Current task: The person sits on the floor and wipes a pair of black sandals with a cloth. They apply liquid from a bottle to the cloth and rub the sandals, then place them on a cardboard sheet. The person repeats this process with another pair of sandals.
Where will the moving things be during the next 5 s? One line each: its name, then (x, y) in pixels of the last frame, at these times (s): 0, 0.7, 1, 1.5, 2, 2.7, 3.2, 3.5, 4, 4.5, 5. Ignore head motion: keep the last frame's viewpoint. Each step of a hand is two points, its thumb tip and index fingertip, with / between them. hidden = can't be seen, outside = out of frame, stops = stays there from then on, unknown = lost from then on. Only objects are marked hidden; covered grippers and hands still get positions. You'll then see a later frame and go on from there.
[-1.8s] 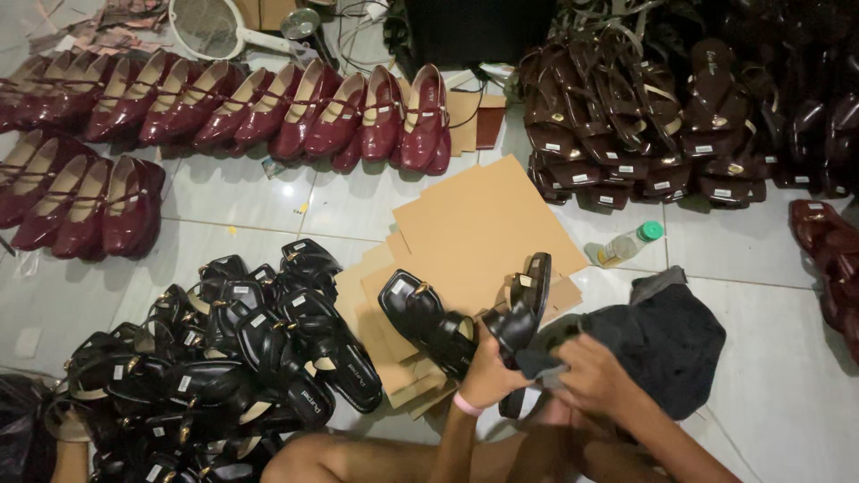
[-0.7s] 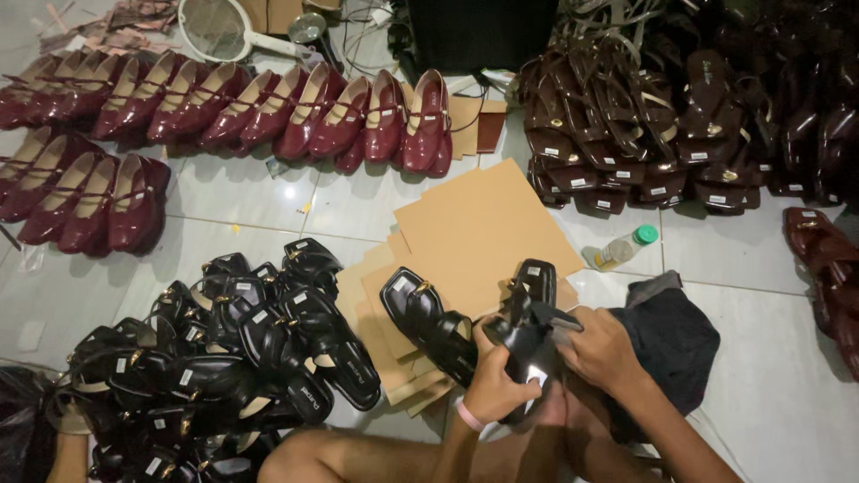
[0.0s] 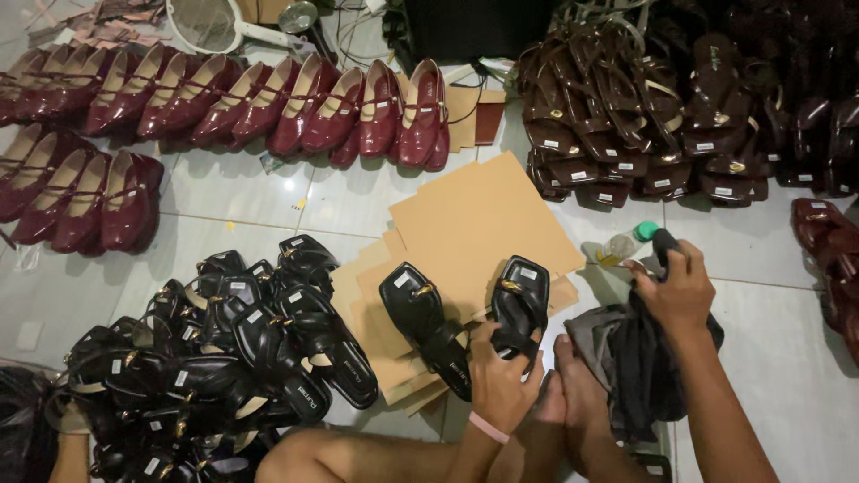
black sandal with gold buckle: (517, 318) (515, 329) (517, 329) (519, 329) (514, 328) (527, 328) (529, 329) (524, 324) (532, 334) (528, 341) (532, 323)
dark grey cloth: (644, 349) (638, 349) (639, 350) (638, 345) (634, 351) (662, 336) (663, 339) (663, 338) (661, 341) stops
clear bottle with green cap: (623, 246) (632, 245) (661, 251) (721, 249) (622, 244) stops
left hand: (540, 359)/(536, 334) (527, 382)/(520, 357) (532, 387)/(531, 361) (537, 382)/(535, 358) (530, 382)/(520, 343) (535, 390)/(526, 336) (534, 389)/(517, 326) (534, 384)/(512, 321) (545, 374)/(536, 331) (525, 356)/(511, 310) (532, 364)/(544, 346)
right hand: (623, 251)/(660, 234) (635, 214)/(686, 207) (725, 228)/(749, 234) (767, 243)/(731, 241) (633, 228)/(659, 218) (556, 343)/(551, 316) (571, 364)/(570, 348) (580, 368)/(575, 349) (582, 378)/(582, 377) (585, 387)/(579, 375) (589, 396)/(592, 388)

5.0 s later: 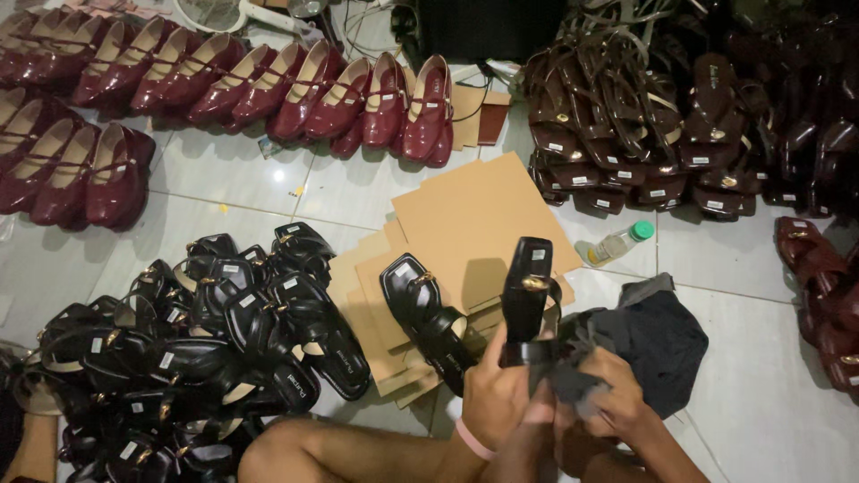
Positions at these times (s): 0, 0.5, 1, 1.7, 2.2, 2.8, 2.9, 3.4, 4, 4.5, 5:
black sandal with gold buckle: (526, 322) (547, 312) (537, 310) (512, 312) (502, 295) (503, 296) (503, 295) (498, 293) (496, 293) (494, 291) (493, 306)
left hand: (524, 363)/(538, 345) (543, 400)/(523, 380) (545, 386)/(531, 361) (492, 338)/(492, 328) (491, 325)/(465, 298) (518, 352)/(472, 304) (520, 352)/(472, 304) (513, 346)/(467, 298) (511, 349)/(473, 299) (511, 348)/(477, 302) (508, 354)/(480, 316)
right hand: (576, 398)/(579, 390) (558, 398)/(568, 382) (563, 398)/(556, 369) (576, 385)/(573, 366) (516, 344)/(509, 321) (535, 353)/(514, 337) (534, 351)/(516, 335) (532, 345)/(521, 322) (495, 318)/(500, 319) (499, 319)/(504, 321) (505, 337)/(505, 336)

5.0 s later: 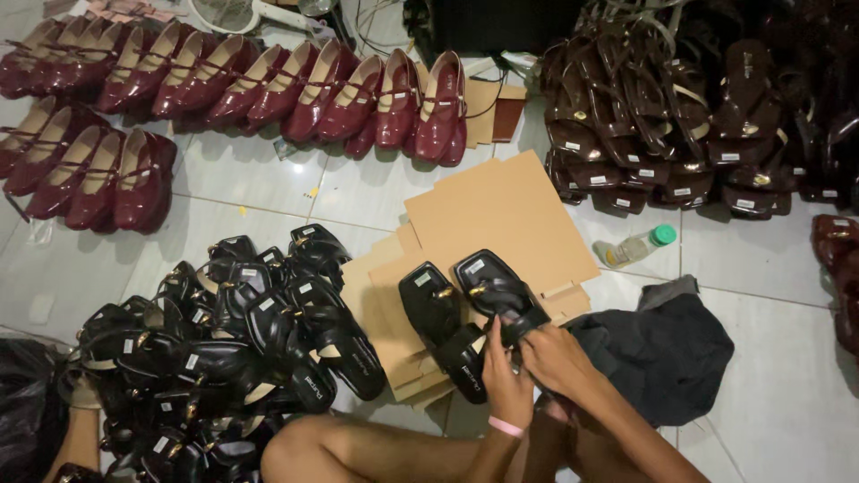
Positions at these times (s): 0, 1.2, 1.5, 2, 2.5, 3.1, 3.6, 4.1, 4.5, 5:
black sandal with gold buckle: (507, 306) (512, 308) (514, 304) (513, 304) (513, 304) (511, 300) (512, 298) (514, 297) (529, 269) (529, 269)
dark grey cloth: (660, 349) (660, 350) (661, 349) (661, 351) (661, 349) (661, 350) (661, 349) (662, 349) (640, 361) (642, 359)
left hand: (523, 354)/(494, 316) (528, 364)/(492, 317) (531, 358)/(493, 314) (533, 360)/(494, 315) (529, 362)/(505, 317) (524, 361)/(503, 312) (521, 356)/(500, 305) (518, 335)/(504, 307) (494, 286)/(476, 262) (459, 338)/(440, 308)
right hand: (520, 338)/(520, 336) (532, 352)/(539, 342) (532, 348)/(537, 339) (522, 334)/(518, 329) (531, 342)/(535, 337) (530, 341)/(538, 339) (524, 326)/(535, 331) (531, 332)/(529, 327) (678, 279)/(674, 274) (658, 236)/(683, 231)

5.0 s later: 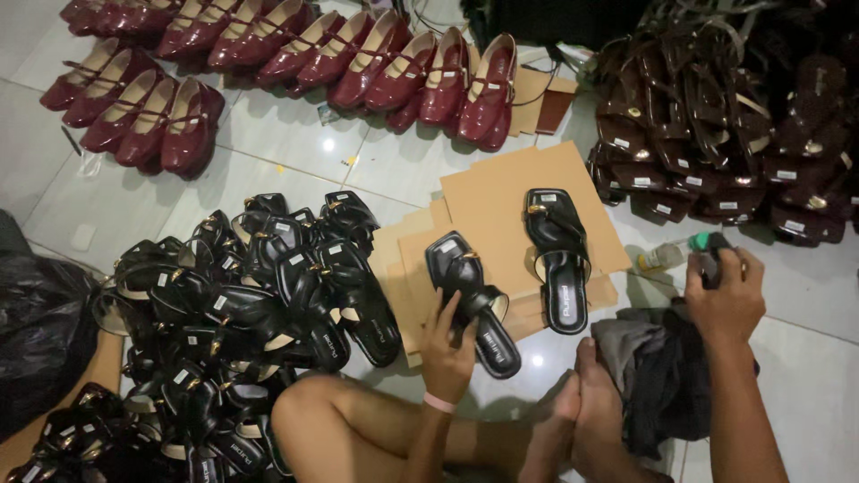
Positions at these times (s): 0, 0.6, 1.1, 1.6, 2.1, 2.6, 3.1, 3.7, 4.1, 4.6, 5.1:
black sandal with gold buckle: (471, 302) (477, 299) (488, 299) stops
dark grey cloth: (655, 369) (659, 367) (669, 364) (675, 364) (666, 365) (686, 366) stops
clear bottle with green cap: (674, 254) (677, 254) (714, 272) (808, 294) (709, 262) (691, 267) stops
left hand: (475, 320)/(459, 289) (481, 316)/(470, 289) (492, 335)/(483, 303) (507, 311)/(487, 268) (503, 305)/(488, 269) (507, 326)/(493, 278) (508, 329)/(494, 291) (509, 325)/(490, 288) (510, 325)/(486, 290) (504, 326)/(482, 288) (501, 330)/(480, 300)
right hand: (692, 248)/(720, 246) (688, 243)/(719, 231) (783, 249)/(800, 257) (841, 285)/(810, 258) (742, 247)/(784, 244) (573, 366)/(550, 337) (543, 349)/(517, 323) (530, 333)/(523, 319) (538, 334)/(529, 317) (525, 333)/(511, 316) (544, 302)/(525, 286)

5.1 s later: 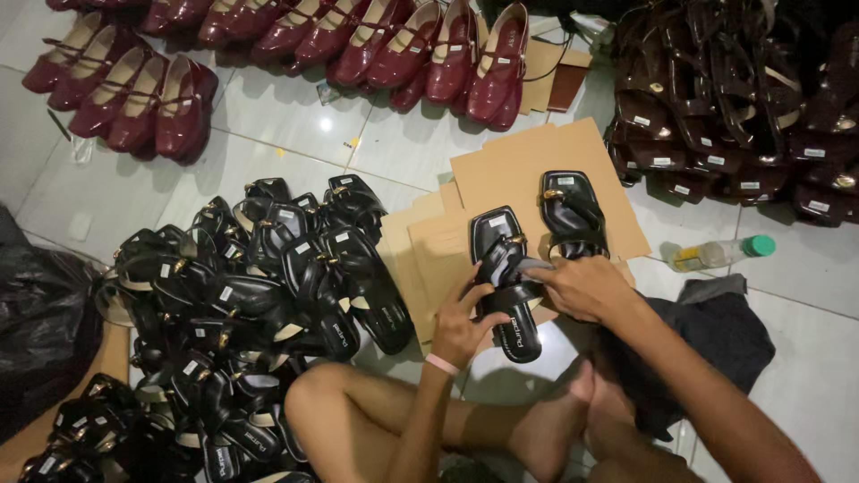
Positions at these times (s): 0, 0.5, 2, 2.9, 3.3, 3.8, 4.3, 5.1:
black sandal with gold buckle: (505, 283) (511, 285) (510, 282) (511, 282) (512, 282) (510, 281) (513, 283) (522, 280)
left hand: (513, 315)/(491, 285) (513, 318)/(497, 287) (512, 292)/(497, 276) (516, 323)/(500, 291) (514, 313)/(503, 280) (516, 302)/(503, 272) (523, 303)/(507, 273) (541, 302)/(476, 252)
right hand: (555, 285)/(534, 269) (554, 296)/(518, 285) (552, 338)/(534, 309) (532, 318)/(543, 316) (556, 332)/(534, 307) (557, 336)/(542, 314) (552, 369)/(524, 352) (550, 343)/(551, 313)

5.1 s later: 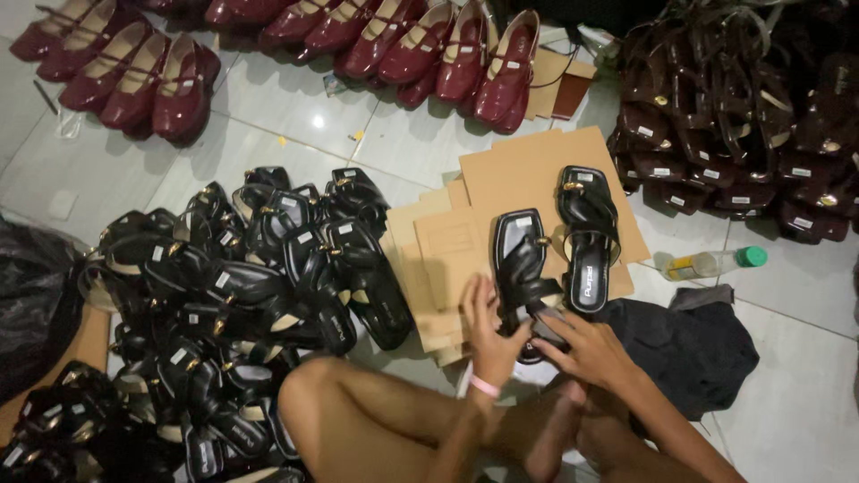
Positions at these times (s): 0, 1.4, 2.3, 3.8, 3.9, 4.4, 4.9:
black sandal with gold buckle: (523, 280) (535, 278) (507, 285) (515, 291) (516, 292) (522, 288) (514, 296)
left hand: (541, 303)/(479, 250) (533, 323)/(496, 277) (504, 299)/(490, 270) (502, 299)/(487, 267) (505, 304)/(488, 269) (515, 315)/(499, 280) (493, 304)/(483, 276)
right hand: (543, 346)/(546, 316) (561, 334)/(555, 317) (566, 286)/(563, 264) (556, 365)/(552, 348) (555, 337)/(566, 311) (550, 353)/(547, 340) (567, 345)/(575, 344)

